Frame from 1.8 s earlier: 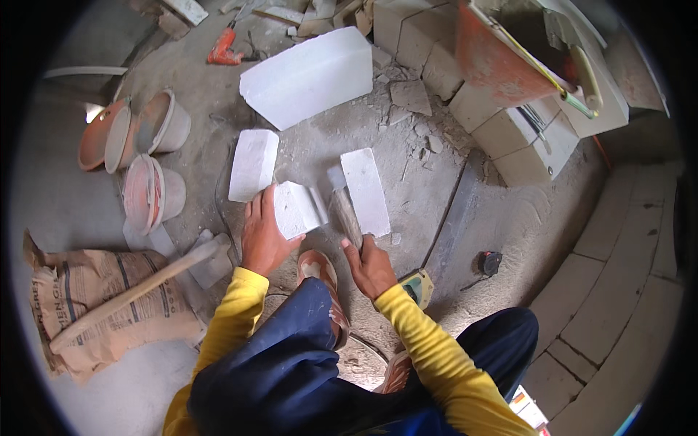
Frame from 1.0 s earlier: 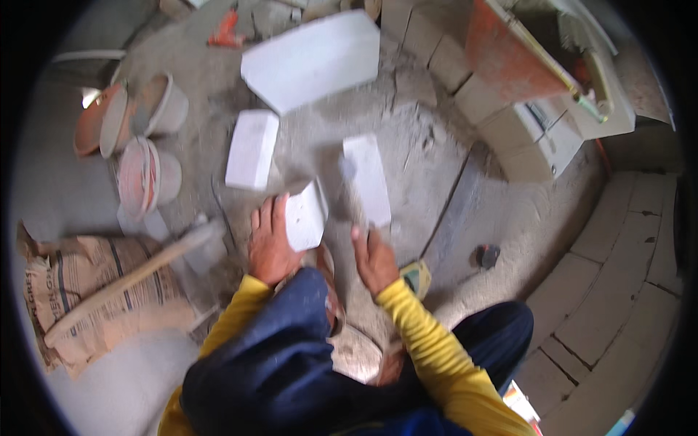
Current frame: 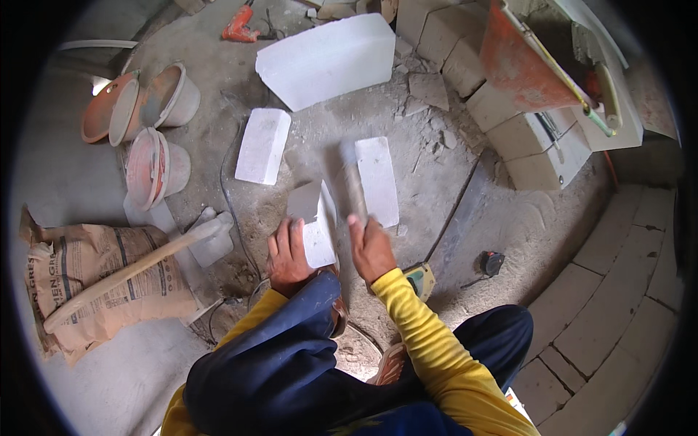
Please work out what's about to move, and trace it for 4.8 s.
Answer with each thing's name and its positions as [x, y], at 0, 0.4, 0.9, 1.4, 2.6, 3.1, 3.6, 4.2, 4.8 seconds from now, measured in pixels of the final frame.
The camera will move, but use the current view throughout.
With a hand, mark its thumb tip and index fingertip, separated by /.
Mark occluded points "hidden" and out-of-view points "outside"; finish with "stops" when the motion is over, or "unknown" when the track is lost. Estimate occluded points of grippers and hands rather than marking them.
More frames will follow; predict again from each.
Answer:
wooden-handled hatchet: [354, 185] [356, 195] [434, 260] [464, 254] [422, 207] [459, 203] [416, 185] [472, 186] [422, 184]
wide white concrete block: [313, 222] [317, 222] [312, 198] [305, 201] stops
left hand: [328, 250]/[297, 219] [331, 250]/[301, 218] [308, 220]/[282, 158] [396, 217]/[362, 172] [369, 208]/[371, 149] [365, 216]/[365, 157] [371, 211]/[365, 155] [366, 207]/[363, 151] [367, 205]/[362, 148]
right hand: [349, 221]/[362, 231] [351, 223]/[365, 234] [420, 297]/[429, 284] [442, 278]/[441, 278] [415, 238]/[422, 238] [428, 231]/[441, 225] [406, 211]/[419, 212] [446, 212]/[447, 212] [415, 210]/[423, 212]

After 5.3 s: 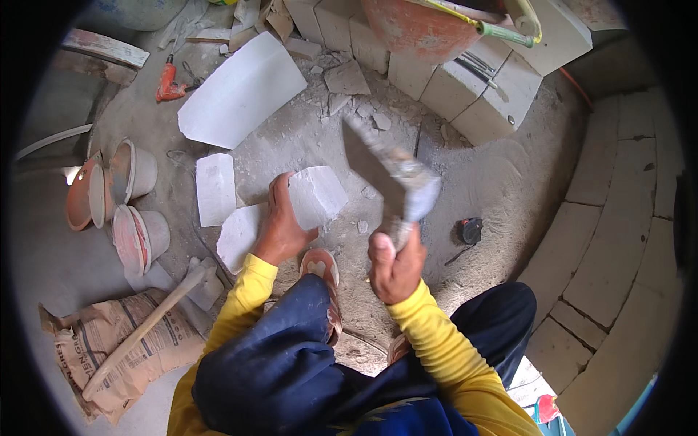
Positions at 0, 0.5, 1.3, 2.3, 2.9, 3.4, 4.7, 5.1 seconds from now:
wooden-handled hatchet: [401, 205] [354, 209] [394, 220] [373, 198] [345, 191] [351, 172] [358, 190] [347, 191]
right hand: [367, 231]/[379, 220] [356, 239]/[371, 231] [369, 259]/[381, 248] [365, 232]/[376, 229] [348, 216]/[363, 216] [353, 197]/[362, 201] [350, 214]/[364, 212] [348, 208]/[364, 213]

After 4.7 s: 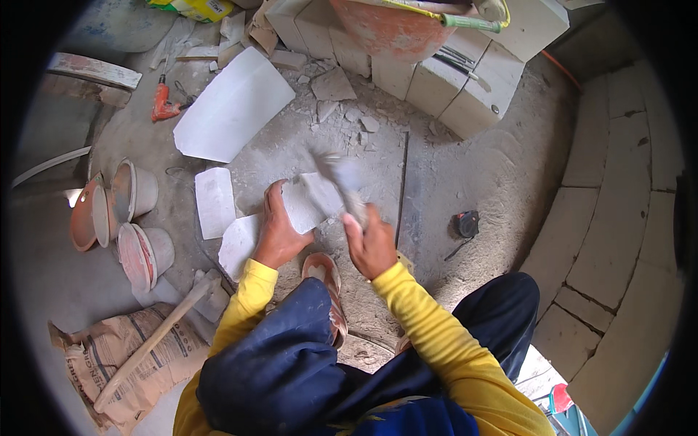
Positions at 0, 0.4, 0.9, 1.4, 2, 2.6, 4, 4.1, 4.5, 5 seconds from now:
wooden-handled hatchet: [348, 194] [340, 196] [359, 199] [355, 216] [374, 192] [339, 166] [356, 213] [349, 214] [349, 212] [374, 229]
narrow white concrete block: [310, 202] [308, 201] [304, 202] [308, 201] [308, 202] [300, 204] [308, 205] [308, 205] [311, 210] [336, 251]
left hand: [307, 227]/[280, 179] [310, 224]/[284, 177] [306, 226]/[278, 181] [307, 226]/[283, 179] [309, 228]/[283, 181] [302, 227]/[275, 181] [307, 231]/[279, 185] [309, 230]/[281, 183] [323, 237]/[291, 186] [332, 241]/[314, 224]
right hand: [342, 217]/[356, 214] [341, 213]/[358, 216] [353, 223]/[366, 227] [359, 238]/[370, 238] [361, 216]/[367, 217] [337, 191]/[350, 199] [354, 227]/[365, 227] [354, 227]/[366, 228] [355, 229]/[367, 237] [375, 241]/[377, 257]

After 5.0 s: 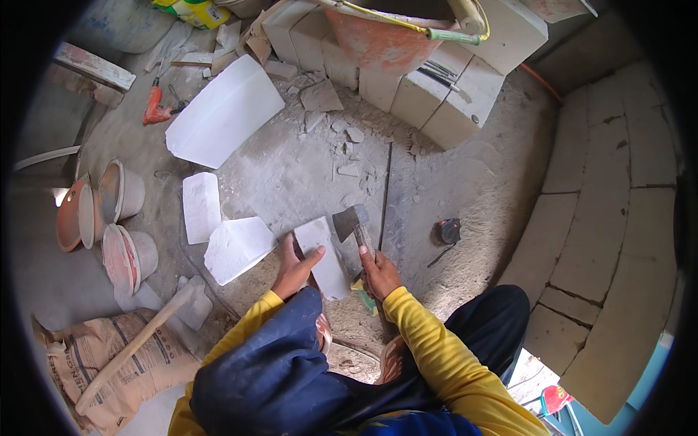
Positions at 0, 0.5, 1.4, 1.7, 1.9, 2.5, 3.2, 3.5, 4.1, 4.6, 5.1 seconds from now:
wooden-handled hatchet: [361, 237] [361, 241] [343, 219] [339, 218] [364, 215] [325, 204] [328, 182] [341, 163] [324, 196] [320, 191] [356, 184]
narrow white concrete block: [323, 257] [337, 270] [289, 201] [291, 201] [289, 201] [291, 202] [294, 201] [287, 205] stops
left hand: [320, 247]/[302, 231] [327, 254]/[317, 235] [300, 225]/[265, 181] [302, 226]/[266, 180] [301, 226]/[264, 182] [303, 227]/[266, 182] [303, 227]/[267, 183] [299, 229]/[265, 185] [297, 226]/[262, 182] [294, 230]/[260, 187] [293, 229]/[260, 185]
right hand: [362, 248]/[363, 265] [359, 254]/[364, 269] [344, 256]/[355, 239] [341, 249]/[351, 236] [344, 251]/[357, 237] [329, 231]/[342, 223] [320, 213]/[336, 209] [323, 200]/[334, 200] [322, 206]/[341, 212] [326, 223]/[342, 222] [347, 226]/[357, 222]

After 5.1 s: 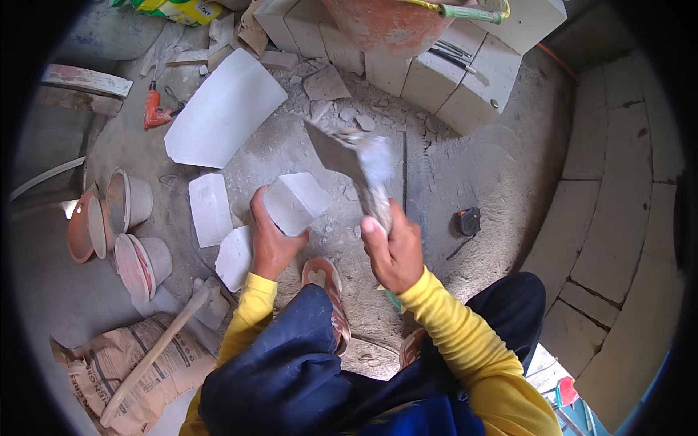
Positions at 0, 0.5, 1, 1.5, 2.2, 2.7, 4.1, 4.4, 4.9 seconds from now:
wooden-handled hatchet: [369, 182] [374, 196] [327, 204] [325, 187] [339, 195] [336, 204] [244, 256] stops
wide white concrete block: [234, 257] [234, 257] [234, 257] [234, 257] [234, 257] [234, 257] [234, 257] [234, 257] [236, 226]
narrow white concrete block: [294, 203] [301, 201] [290, 207] [289, 208] [299, 206] [291, 207] [241, 259] [264, 270] [258, 253]
left hand: [305, 228]/[267, 186] [305, 228]/[267, 184] [309, 231]/[268, 188] [308, 231]/[269, 189] [308, 231]/[269, 187] [303, 230]/[266, 189] [282, 221]/[268, 188] [250, 293]/[222, 255] [242, 203]/[241, 211]
right hand: [360, 230]/[372, 222] [361, 232]/[368, 229] [338, 217]/[350, 219] [334, 206]/[349, 211] [350, 221]/[361, 225] [345, 216]/[355, 217] [329, 260]/[342, 213] [357, 241]/[367, 208] [355, 216]/[369, 197]

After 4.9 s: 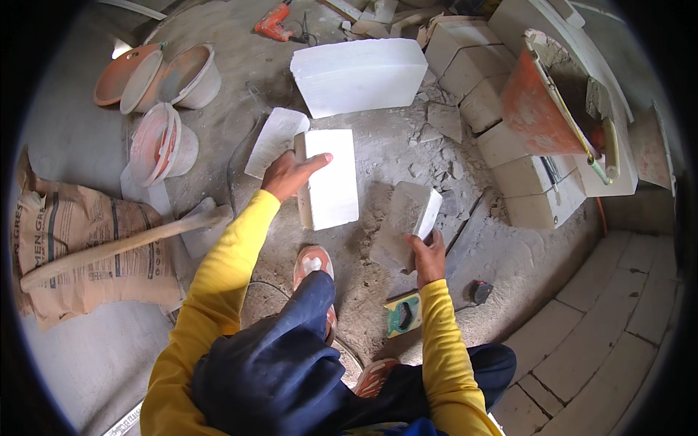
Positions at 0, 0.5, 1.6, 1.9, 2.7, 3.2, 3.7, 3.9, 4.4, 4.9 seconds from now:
wide white concrete block: [328, 179] [331, 186] [340, 197] stops
narrow white concrete block: [406, 225] [402, 201] [356, 185] stops
black tape measure: [479, 291] [479, 291] [479, 291] [484, 288] [351, 188] [354, 190] [435, 182] [432, 179] [433, 182] [437, 185]
left hand: [328, 160]/[307, 165] [329, 164]/[318, 172] [335, 184]/[328, 179] [329, 167]/[318, 150] [340, 188]/[340, 182] [341, 191]/[334, 187] [321, 175]/[322, 179] [320, 175]/[320, 182] [326, 179]/[314, 176] [308, 157]/[314, 159]
right hand: [409, 236]/[421, 227] [404, 221]/[420, 213] [448, 227]/[449, 227] [472, 285]/[493, 279] [333, 201]/[362, 178] [342, 204]/[359, 183] [433, 192]/[429, 175] stops

